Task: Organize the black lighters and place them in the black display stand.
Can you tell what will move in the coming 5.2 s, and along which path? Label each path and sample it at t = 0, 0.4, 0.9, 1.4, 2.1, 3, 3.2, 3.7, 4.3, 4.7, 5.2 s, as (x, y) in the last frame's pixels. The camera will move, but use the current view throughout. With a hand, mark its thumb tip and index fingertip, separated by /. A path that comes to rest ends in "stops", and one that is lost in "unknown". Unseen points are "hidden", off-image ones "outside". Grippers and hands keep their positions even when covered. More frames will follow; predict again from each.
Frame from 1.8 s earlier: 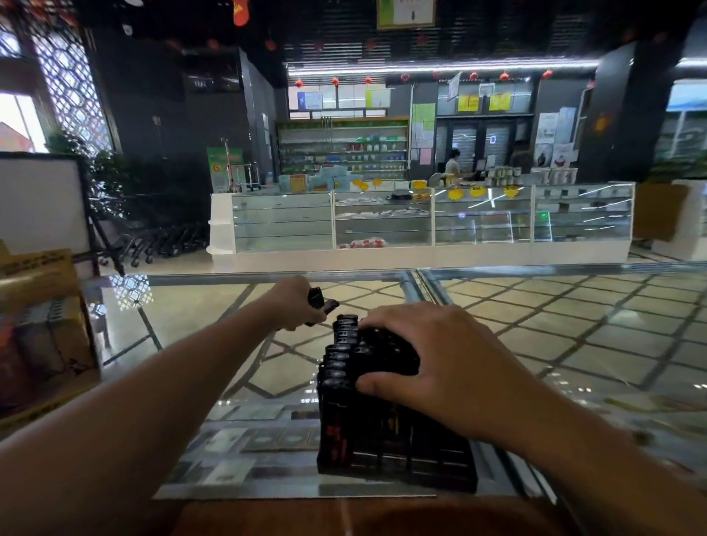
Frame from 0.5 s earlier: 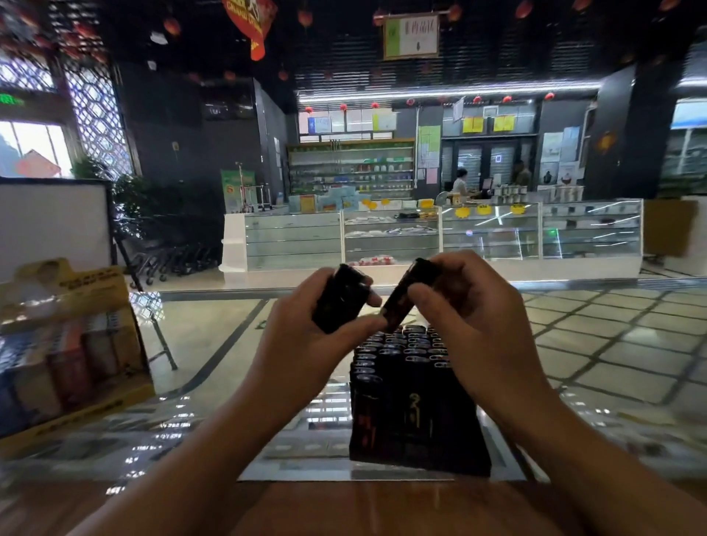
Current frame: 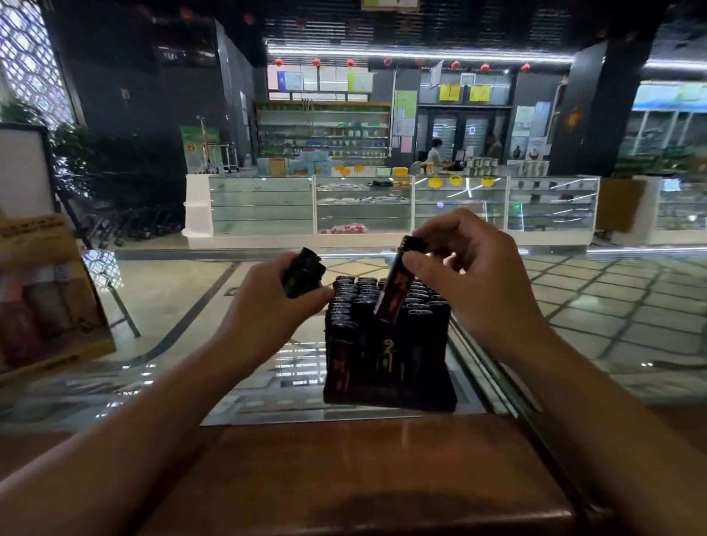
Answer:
black lighter with red lettering: (398, 281) (455, 320) (443, 347) (443, 347) (443, 347) hidden hidden hidden hidden hidden hidden
black lighter with green lettering: (303, 272) (314, 302) (311, 288) (304, 261) (360, 229) (362, 333) (362, 345) stops
black lighter with green lettering: hidden hidden hidden hidden (302, 267) (308, 299) (307, 295) (299, 272) (309, 270) (340, 232) (364, 232)
left hand: (335, 288)/(323, 279) (332, 323)/(323, 320) (324, 299)/(335, 292) (334, 275)/(346, 281) (338, 272)/(343, 269) (330, 307)/(332, 309) (329, 303)/(333, 308) (335, 275)/(325, 241) (329, 273)/(331, 275) (322, 264)/(328, 277) (329, 267)/(336, 272)
right hand: (403, 257)/(414, 238) (455, 298)/(464, 285) (446, 301)/(451, 302) (317, 241)/(322, 235) (379, 197)/(383, 188) (369, 312)/(378, 293) (365, 322)/(368, 304) (305, 253)/(307, 235) (333, 250)/(322, 229) (363, 206)/(365, 210) (377, 216)/(374, 190)

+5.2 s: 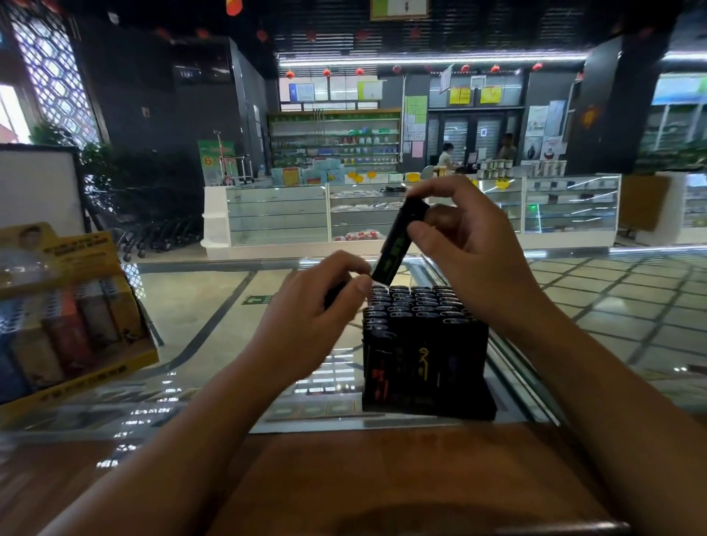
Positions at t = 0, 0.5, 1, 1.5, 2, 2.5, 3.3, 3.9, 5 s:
black lighter with green lettering: (399, 241) (426, 326) (405, 351) (403, 357) (403, 357) (403, 357) (403, 357) (403, 357) hidden
black lighter with green lettering: (335, 293) (343, 333) (334, 321) (322, 322) (345, 282) (359, 246) (381, 259) (398, 259) (406, 366)
left hand: (366, 275)/(370, 280) (368, 343)/(369, 324) (358, 328)/(359, 314) (332, 301)/(356, 271) (359, 290)/(340, 226) (372, 285)/(363, 248) (366, 269)/(397, 247) (346, 278)/(356, 245) (365, 358)/(376, 330)
right hand: (411, 225)/(407, 200) (429, 308)/(437, 282) (403, 335)/(405, 314) (423, 299)/(409, 266) (344, 262)/(376, 175) (375, 220)/(374, 212) (384, 241)/(388, 215) (398, 240)/(408, 216) (408, 341)/(413, 325)

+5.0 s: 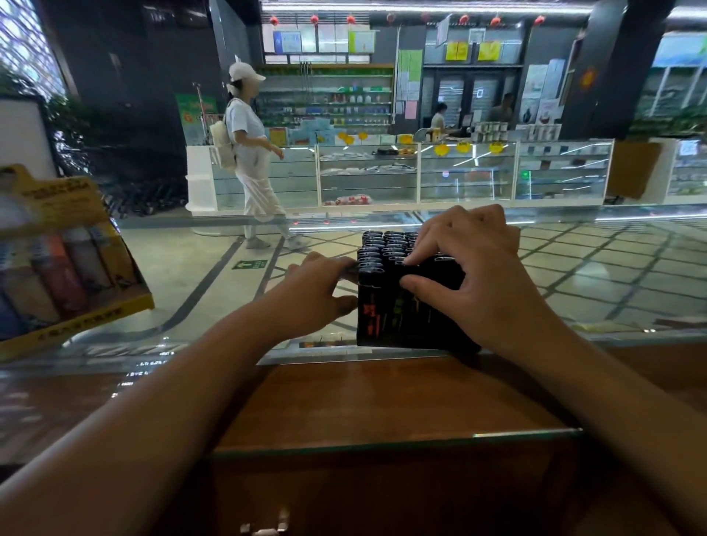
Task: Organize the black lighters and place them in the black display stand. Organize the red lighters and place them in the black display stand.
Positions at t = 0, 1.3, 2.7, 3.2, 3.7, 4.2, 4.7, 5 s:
black display stand filled with black lighters: (413, 295) (404, 318) (226, 306) (208, 311) (208, 311) (208, 311) hidden hidden
left hand: (358, 303)/(369, 277) (406, 344)/(372, 281) (196, 288)/(164, 272) (183, 291)/(156, 270) (317, 282)/(297, 254) (558, 297)/(530, 270) outside outside
right hand: (402, 275)/(407, 262) (452, 343)/(464, 267) (249, 291)/(257, 262) (250, 286)/(254, 255) (378, 271)/(380, 247) (607, 304)/(627, 256) outside outside

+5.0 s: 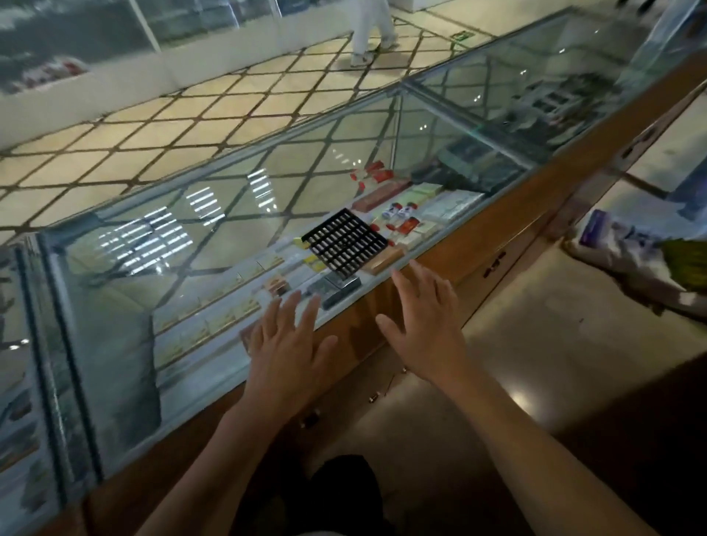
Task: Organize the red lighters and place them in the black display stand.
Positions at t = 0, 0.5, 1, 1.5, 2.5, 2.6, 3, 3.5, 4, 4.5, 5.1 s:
empty black grid display stand: (345, 242) (345, 242) (348, 239) (350, 239) (352, 242) (351, 244) (351, 244) (351, 244) (347, 249) (322, 243) (229, 296)
bunch of red lighters: (400, 219) (400, 219) (390, 229) (391, 228) (336, 194) (336, 194) (326, 196) (317, 203) (295, 209) (246, 269) (152, 340)
left hand: (335, 336)/(314, 292) (363, 261)/(340, 232) (373, 246)/(343, 226) (376, 245)/(337, 237) (360, 245)/(327, 239) (348, 227)/(314, 217) (339, 202)/(300, 188) (325, 215)/(293, 190) (317, 213)/(307, 197) (267, 270)/(241, 259) (181, 342)/(158, 319)
right hand: (379, 314)/(395, 268) (398, 244)/(399, 207) (400, 239)/(378, 213) (398, 238)/(375, 220) (348, 186)/(332, 171) (364, 172)/(353, 156) (330, 194)/(321, 176) (333, 199)/(319, 183) (358, 249)/(339, 239) (335, 244)/(322, 236) (243, 305)/(238, 276)

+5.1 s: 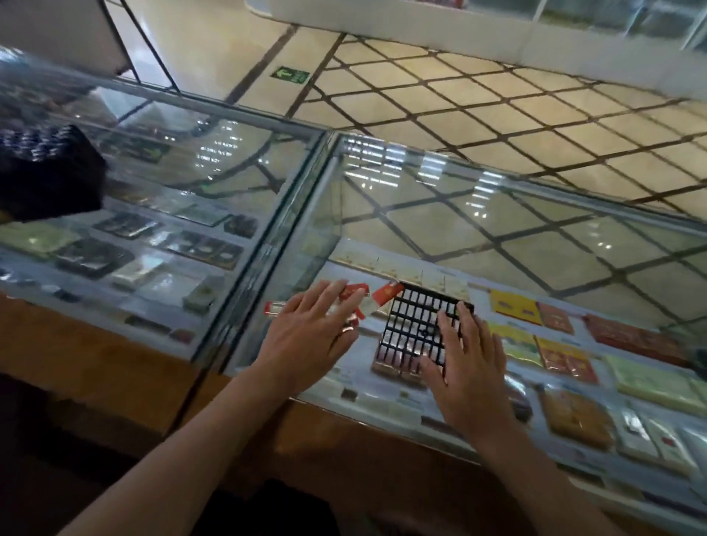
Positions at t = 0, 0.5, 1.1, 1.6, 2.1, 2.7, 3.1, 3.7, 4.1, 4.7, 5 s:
empty black grid display stand: (422, 334) (393, 320) (270, 283) (157, 279) (141, 281) (126, 284) (129, 288) (131, 292) (110, 287) (152, 291) (155, 283)
bunch of red lighters: (337, 304) (322, 286) (189, 250) (108, 237) (84, 245) (91, 239) (87, 241) (74, 249) (75, 249) (83, 249) (84, 251)
left hand: (352, 330)/(355, 289) (326, 321)/(336, 291) (192, 280)/(202, 253) (106, 272)/(125, 242) (81, 275)/(105, 245) (84, 274)/(108, 243) (85, 275)/(101, 246) (68, 281)/(93, 252) (71, 283)/(89, 252) (75, 281)/(92, 249) (78, 282)/(92, 248)
right hand: (425, 355)/(443, 316) (396, 338)/(408, 311) (263, 297)/(283, 268) (136, 290)/(179, 263) (122, 302)/(156, 263) (106, 294)/(156, 279) (106, 307)/(144, 278) (112, 308)/(148, 280) (108, 291)/(133, 264) (134, 302)/(136, 248) (95, 292)/(153, 249)

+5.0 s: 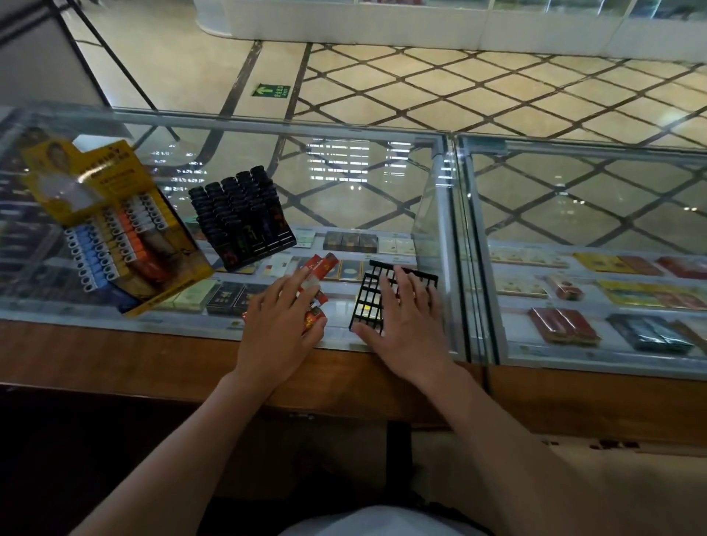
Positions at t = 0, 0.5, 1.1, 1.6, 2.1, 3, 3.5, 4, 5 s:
empty black grid display stand: (392, 302) (382, 308) (377, 307) (372, 305) (371, 306) (379, 312) (386, 311) stops
bunch of red lighters: (313, 287) (313, 287) (314, 286) (322, 263) (326, 259) (337, 254) (331, 253) stops
red lighter: hidden hidden hidden hidden (341, 248) (351, 253) (355, 253) (349, 254) (357, 238)
left hand: (320, 317)/(313, 283) (320, 319)/(312, 282) (321, 317)/(316, 277) (322, 291)/(325, 256) (330, 279)/(327, 246) (341, 269)/(337, 250) (339, 266)/(348, 236) (336, 261)/(348, 226) (346, 253)/(344, 246)
right hand: (356, 321)/(384, 271) (340, 339)/(375, 280) (379, 346)/(383, 276) (367, 332)/(362, 272) (373, 305)/(369, 260) (372, 279)/(378, 260) (348, 262)/(345, 231) (359, 253)/(364, 247) (365, 234)/(367, 230)

